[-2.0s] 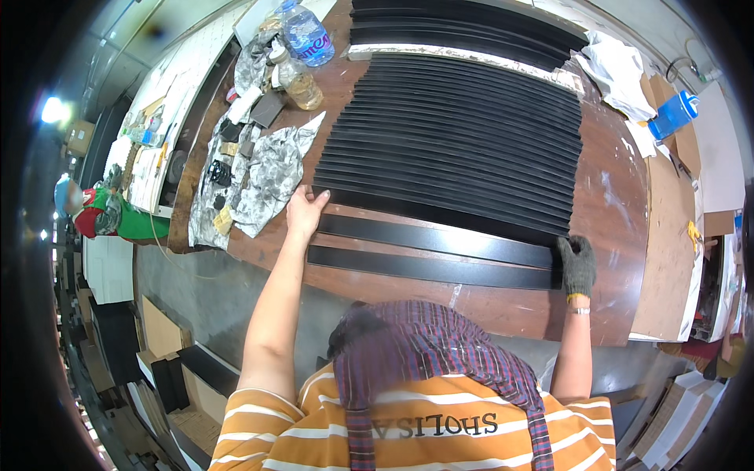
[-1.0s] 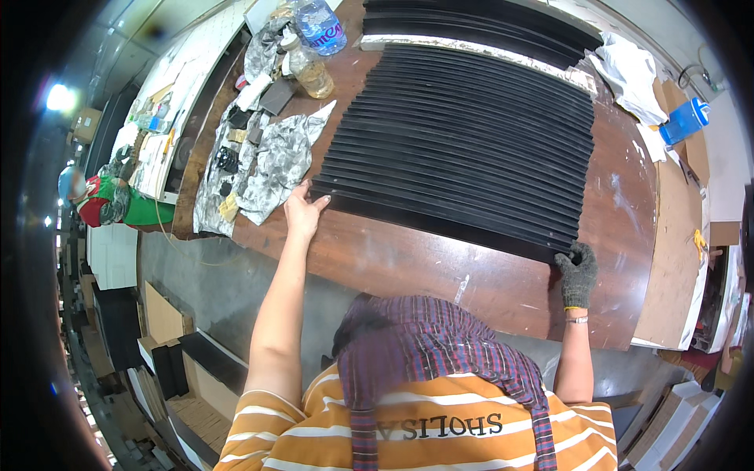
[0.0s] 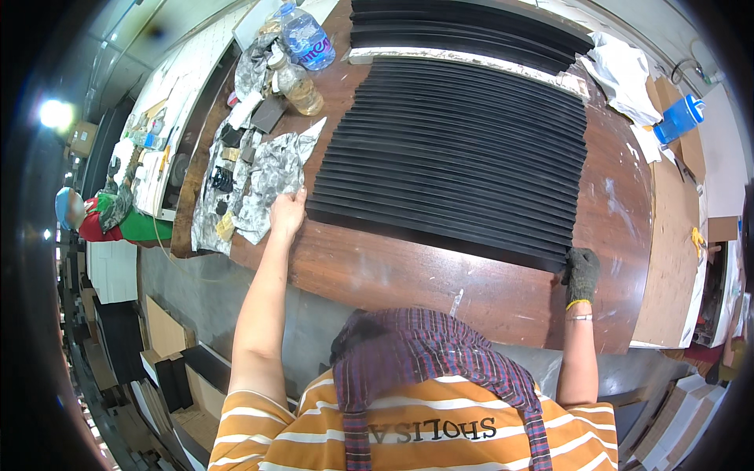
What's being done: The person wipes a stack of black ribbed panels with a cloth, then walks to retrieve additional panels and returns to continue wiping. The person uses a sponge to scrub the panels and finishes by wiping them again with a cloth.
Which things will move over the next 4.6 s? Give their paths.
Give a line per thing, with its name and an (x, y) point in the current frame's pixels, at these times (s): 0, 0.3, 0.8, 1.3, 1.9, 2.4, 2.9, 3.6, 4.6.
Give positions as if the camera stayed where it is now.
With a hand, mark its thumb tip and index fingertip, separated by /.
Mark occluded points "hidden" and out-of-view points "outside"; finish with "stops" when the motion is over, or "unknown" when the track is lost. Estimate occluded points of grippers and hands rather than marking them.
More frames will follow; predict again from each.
left hand: (302, 189)/(300, 207) (293, 193)/(302, 194) (315, 192)/(302, 185) (258, 286)/(244, 283) (386, 436)/(393, 437) (424, 430)/(429, 425) (429, 426)/(433, 420) (386, 410)/(390, 408) (386, 408)/(387, 409)
right hand: (569, 249)/(566, 257) (575, 253)/(580, 245) (573, 244)/(586, 235) (450, 275)/(460, 254) (321, 315)/(315, 313) (331, 407)/(329, 405) (339, 425)/(338, 419) (358, 405)/(353, 408) (350, 419)/(346, 417)

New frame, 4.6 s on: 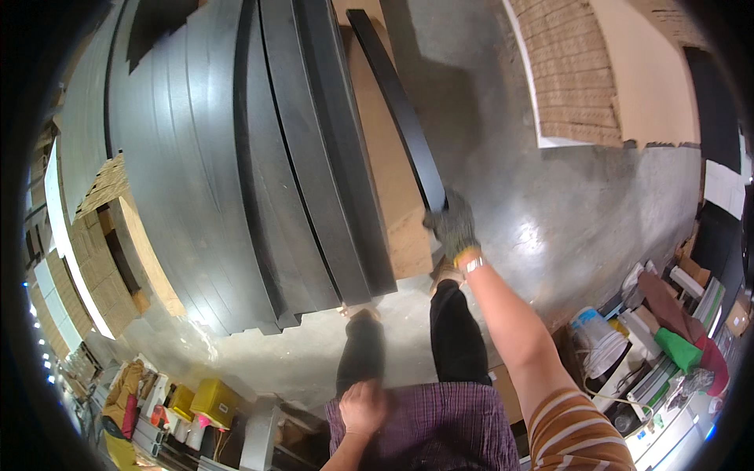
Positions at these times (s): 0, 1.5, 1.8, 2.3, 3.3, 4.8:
bundle of long black panels: (403, 112) (364, 166) (358, 161) (363, 159) (396, 105) (331, 446)
left hand: (379, 390)/(376, 388) (418, 270)/(411, 261) (415, 274)/(401, 266) (419, 272)/(399, 258) (483, 303)/(465, 293) (393, 351)/(405, 340)
right hand: (423, 218)/(432, 201) (384, 234)/(397, 191) (375, 241)/(391, 190) (379, 241)/(395, 196) (456, 141)/(450, 177) (398, 382)/(398, 388)

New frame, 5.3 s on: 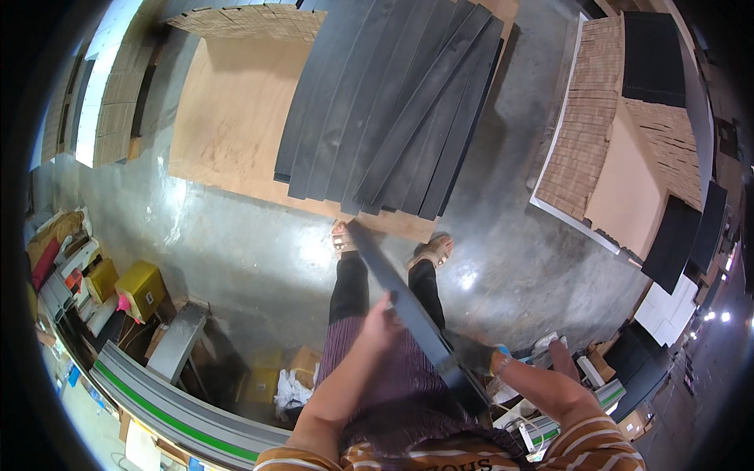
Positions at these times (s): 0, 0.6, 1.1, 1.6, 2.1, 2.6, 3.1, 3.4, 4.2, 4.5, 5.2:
bundle of long black panels: (412, 318) (372, 301) (369, 279) (382, 270) (389, 302) (400, 429) outside outside outside stops
left hand: (386, 295)/(398, 298) (393, 311)/(370, 275) (386, 269)/(374, 240) (379, 258)/(373, 238) (395, 332)/(400, 301) (408, 411)/(408, 395) outside outside outside outside outside
right hand: (436, 360)/(429, 342) (387, 284)/(375, 257) (383, 258)/(373, 234) (385, 253)/(380, 225) (405, 364)/(425, 314) (360, 456)/(385, 437) outside outside outside outside outside

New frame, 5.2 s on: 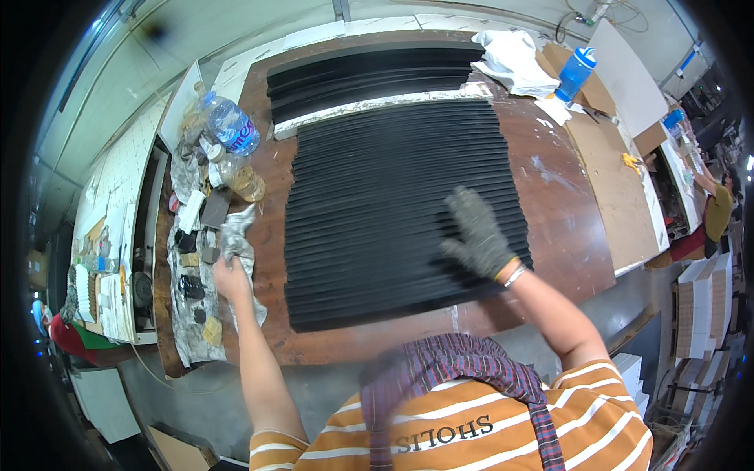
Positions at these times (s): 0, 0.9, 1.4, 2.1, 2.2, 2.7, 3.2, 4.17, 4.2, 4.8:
stained white cloth: (239, 250) (324, 160) (279, 299) stops
small grey sanding sponge: (210, 252) (210, 252) (219, 261) (318, 173) (334, 166) (344, 161) (331, 162) (283, 177) (284, 177) (289, 173)
left hand: (238, 256)/(230, 254) (324, 178)/(332, 163) (236, 276)/(229, 271) (304, 190)/(310, 171) (323, 178)/(333, 161) (330, 172)/(343, 157) (326, 170)/(336, 157) (273, 189)/(289, 168) (274, 189)/(290, 168) (284, 182)/(297, 164)

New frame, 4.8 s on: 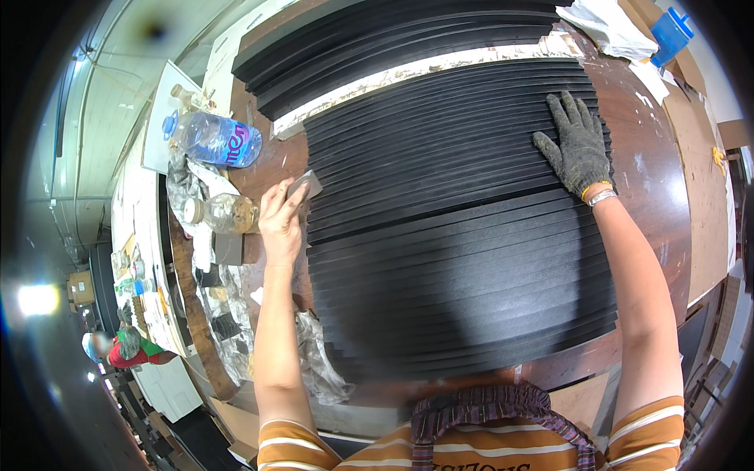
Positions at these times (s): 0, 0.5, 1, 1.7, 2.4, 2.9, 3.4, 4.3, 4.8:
stained white cloth: (316, 357) (316, 357) (316, 357) (316, 357) (316, 357) (310, 364) (533, 210) (310, 135) (604, 130)
small grey sanding sponge: (305, 186) (310, 184) (297, 211) (313, 178) (275, 269) stops
left hand: (300, 202)/(311, 180) (292, 210)/(306, 186) (289, 234)/(298, 210) (306, 205)/(303, 178) (269, 282)/(246, 265) (289, 336)/(279, 318) (536, 198)/(531, 154) (297, 142)/(294, 138) (550, 109)/(574, 101)

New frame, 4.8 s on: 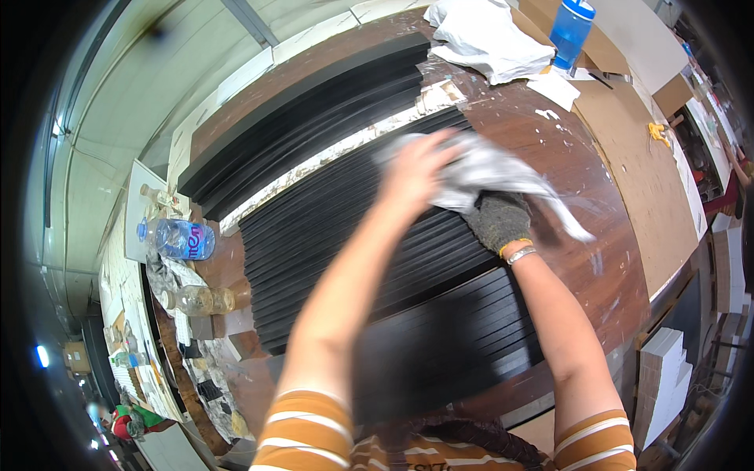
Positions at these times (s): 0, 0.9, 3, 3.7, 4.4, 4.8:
stained white cloth: (483, 171) (346, 193) (243, 443) (290, 441) (502, 361) (416, 453)
bundle of long black panels: (436, 389) (436, 389) (408, 371) (409, 365) stops
left hand: (434, 167)/(455, 151) (366, 216)/(359, 188) (279, 399)/(270, 385) (336, 422)/(330, 410) (530, 376)/(528, 363) (436, 411)/(415, 399)
right hand: (459, 202)/(475, 176) (465, 196)/(491, 155) (433, 390)/(430, 332) (427, 386)/(413, 329) (468, 365)/(433, 336) (458, 365)/(424, 337)

